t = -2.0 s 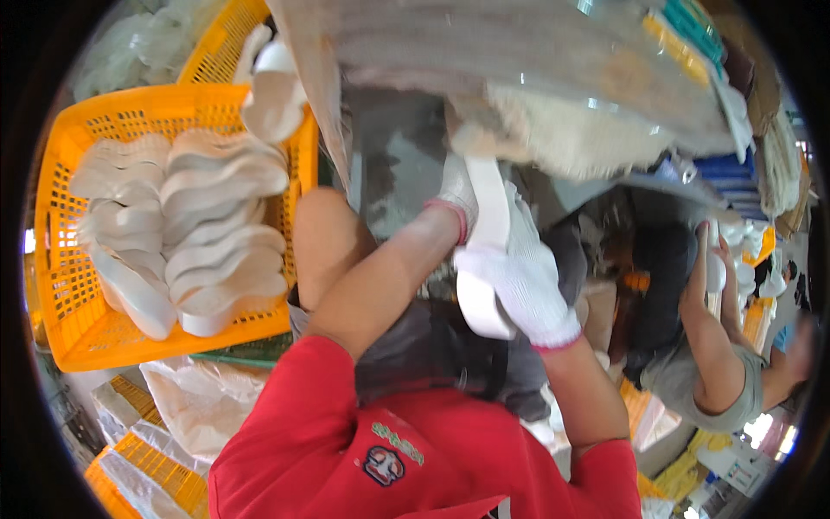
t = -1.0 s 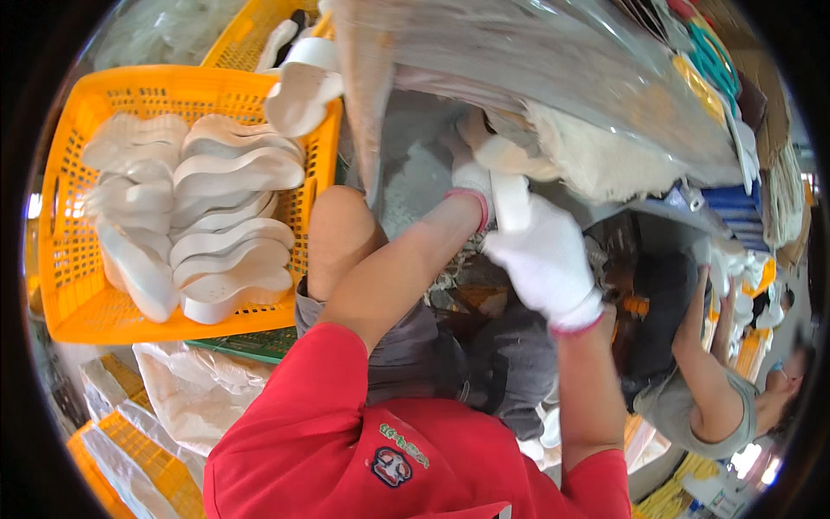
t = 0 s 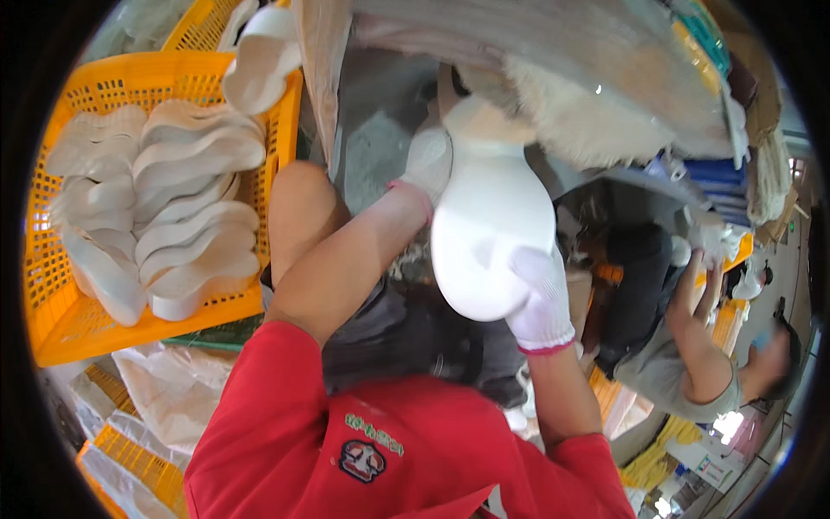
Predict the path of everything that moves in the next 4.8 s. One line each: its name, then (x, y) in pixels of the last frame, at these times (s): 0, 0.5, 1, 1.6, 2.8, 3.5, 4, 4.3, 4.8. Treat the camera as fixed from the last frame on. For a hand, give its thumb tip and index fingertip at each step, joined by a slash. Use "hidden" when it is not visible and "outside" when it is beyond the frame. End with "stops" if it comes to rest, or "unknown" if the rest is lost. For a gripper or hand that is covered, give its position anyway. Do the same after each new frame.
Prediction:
white shoe sole: (490, 208) (481, 241) (586, 253) hidden hidden hidden hidden hidden hidden
white shoe sole: (205, 278) (205, 278) (205, 278) (169, 253) (476, 164) (562, 172) (516, 226) (514, 207) (480, 165)
left hand: (478, 131)/(472, 116) (435, 135)/(464, 132) (472, 221)/(484, 197) (194, 269)/(210, 238) (436, 152)/(414, 147) (528, 147)/(523, 138) (524, 166)/(511, 178) (489, 135)/(526, 151) (485, 147)/(477, 139)
right hand: (516, 274)/(506, 236) (493, 315)/(492, 270) (547, 347)/(565, 320) (505, 323)/(502, 275) (542, 159)/(535, 157) (567, 205)/(616, 178) (537, 176)/(550, 146) (526, 256)/(519, 220) (494, 191)/(492, 161)

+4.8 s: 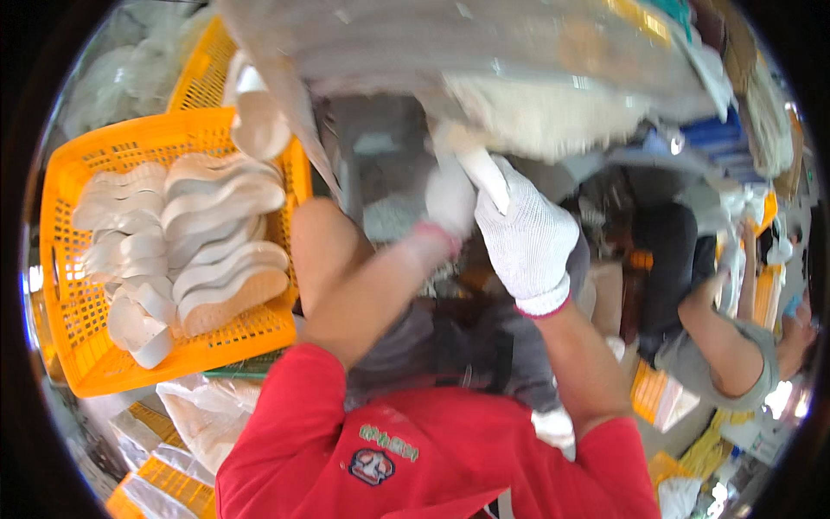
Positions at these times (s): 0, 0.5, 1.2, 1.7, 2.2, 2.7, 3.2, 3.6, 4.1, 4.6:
white shoe sole: (482, 175) (483, 210) (495, 248) (504, 246) (610, 324) hidden hidden hidden hidden hidden
white shoe sole: (233, 296) (233, 296) (233, 296) (233, 296) (233, 296) (231, 262) (544, 256) (537, 162) (483, 214) (590, 192)
left hand: (486, 157)/(480, 151) (504, 132)/(510, 126) (425, 158)/(480, 147) (438, 159)/(473, 150) (290, 236)/(283, 222) (256, 265)/(251, 256) (517, 230)/(515, 217) (488, 145)/(481, 125) (489, 206)/(474, 174) (553, 161)/(562, 168)
right hand: (497, 198)/(489, 170) (459, 193)/(455, 173) (446, 227)/(472, 178) (537, 297)/(530, 265) (584, 317)/(593, 293) (576, 313)/(587, 287) (596, 321)/(601, 297) (567, 188)/(570, 169) (542, 141)/(542, 136) (588, 222)/(637, 192)

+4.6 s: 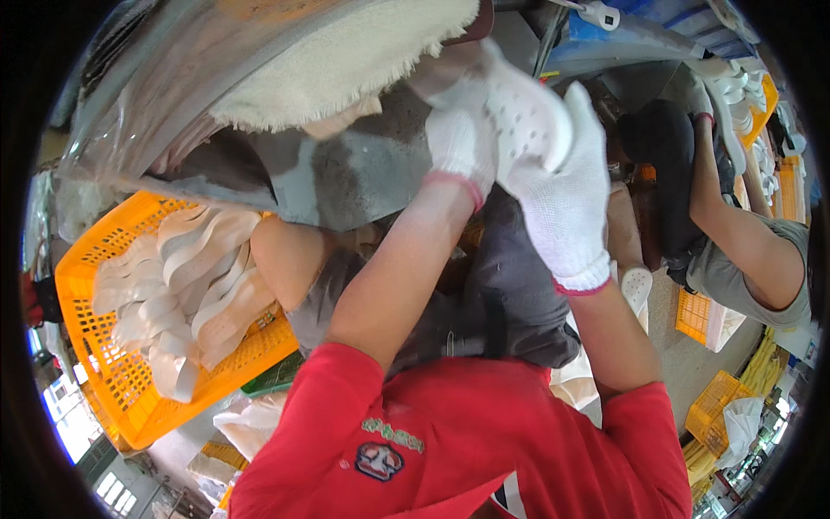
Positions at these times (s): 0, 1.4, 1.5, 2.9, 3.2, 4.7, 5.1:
white shoe sole: (519, 114) (400, 171) (402, 176) (410, 183) (427, 207) hidden hidden
white shoe sole: (236, 315) (236, 315) (236, 315) (236, 315) (236, 315) (511, 114) (405, 157)
left hand: (480, 94)/(497, 97) (359, 98)/(403, 101) (363, 98)/(409, 104) (383, 123)/(425, 111) (377, 128)/(395, 119) (460, 108)/(461, 98) (391, 160)/(356, 158)
right hand: (526, 150)/(580, 94) (428, 204)/(412, 172) (429, 210)/(410, 178) (403, 250)/(391, 181) (456, 221)/(446, 198) (532, 168)/(540, 121) (468, 83)/(465, 81)

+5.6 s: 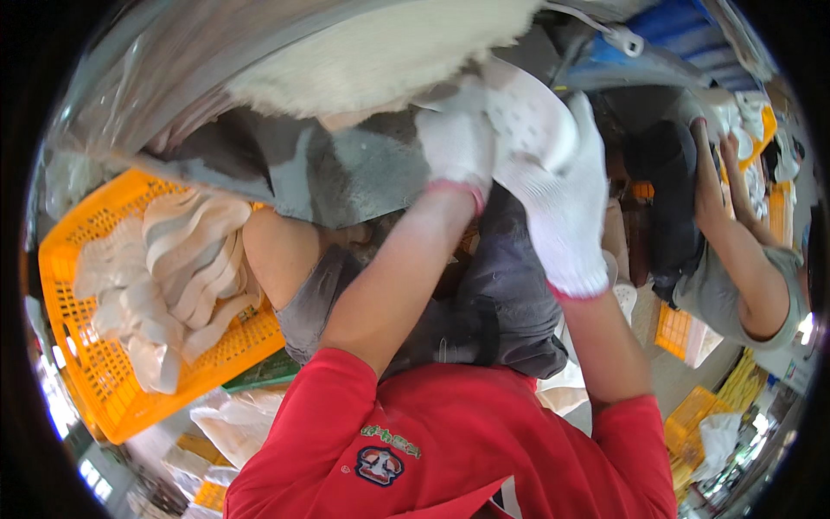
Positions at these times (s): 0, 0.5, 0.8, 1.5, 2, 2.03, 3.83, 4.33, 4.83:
white shoe sole: (525, 117) (472, 191) (456, 155) (425, 225) (411, 172) (410, 159) hidden hidden hidden
white shoe sole: (196, 230) (196, 230) (196, 230) (196, 230) (196, 230) (196, 230) (520, 199) (454, 109) (475, 191)
left hand: (476, 113)/(462, 99) (467, 137)/(459, 127) (425, 106)/(454, 105) (392, 100)/(428, 113) (364, 94)/(410, 82) (357, 93)/(400, 77) (447, 189)/(432, 168) (398, 107)/(374, 115) (463, 136)/(460, 136)
right hand: (508, 157)/(572, 107) (476, 111)/(483, 82) (497, 204)/(471, 171) (398, 251)/(390, 165) (429, 238)/(437, 189) (424, 213)/(428, 172) (570, 275)/(581, 237) (489, 119)/(491, 106) (470, 114)/(473, 96)

